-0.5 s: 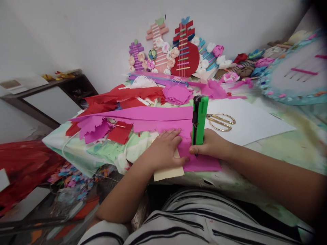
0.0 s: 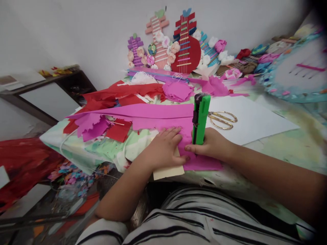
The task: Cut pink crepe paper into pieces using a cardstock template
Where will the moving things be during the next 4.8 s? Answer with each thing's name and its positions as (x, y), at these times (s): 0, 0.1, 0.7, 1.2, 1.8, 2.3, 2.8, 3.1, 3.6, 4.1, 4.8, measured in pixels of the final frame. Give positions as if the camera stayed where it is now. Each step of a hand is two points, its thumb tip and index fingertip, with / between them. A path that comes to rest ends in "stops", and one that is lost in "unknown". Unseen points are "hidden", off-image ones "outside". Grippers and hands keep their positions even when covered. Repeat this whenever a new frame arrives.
green utility knife: (200, 122) (202, 119) (234, 83) (242, 108) (241, 102) stops
gold-handled scissors: (219, 119) (219, 119) (219, 119) (219, 119) (220, 115) (229, 117) (247, 120) (268, 124) (227, 108) (208, 132) (193, 151)
pink crepe paper sheet: (181, 130) (181, 130) (181, 130) (181, 130) (181, 130) (181, 130) (179, 127) (176, 123) (178, 121) (176, 121) (175, 120)
cream cardstock template: (168, 169) (168, 169) (167, 169) (154, 145) (137, 139) stops
right hand: (185, 148)/(192, 147) (185, 147)/(193, 145) (214, 108)/(229, 111) (227, 116)/(242, 115) (216, 122)/(223, 125) unknown

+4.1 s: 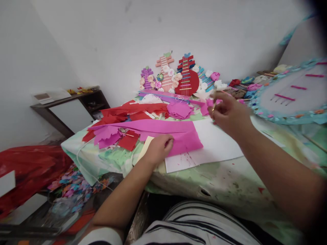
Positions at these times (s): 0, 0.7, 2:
gold-handled scissors: (200, 143) (191, 161) (228, 180)

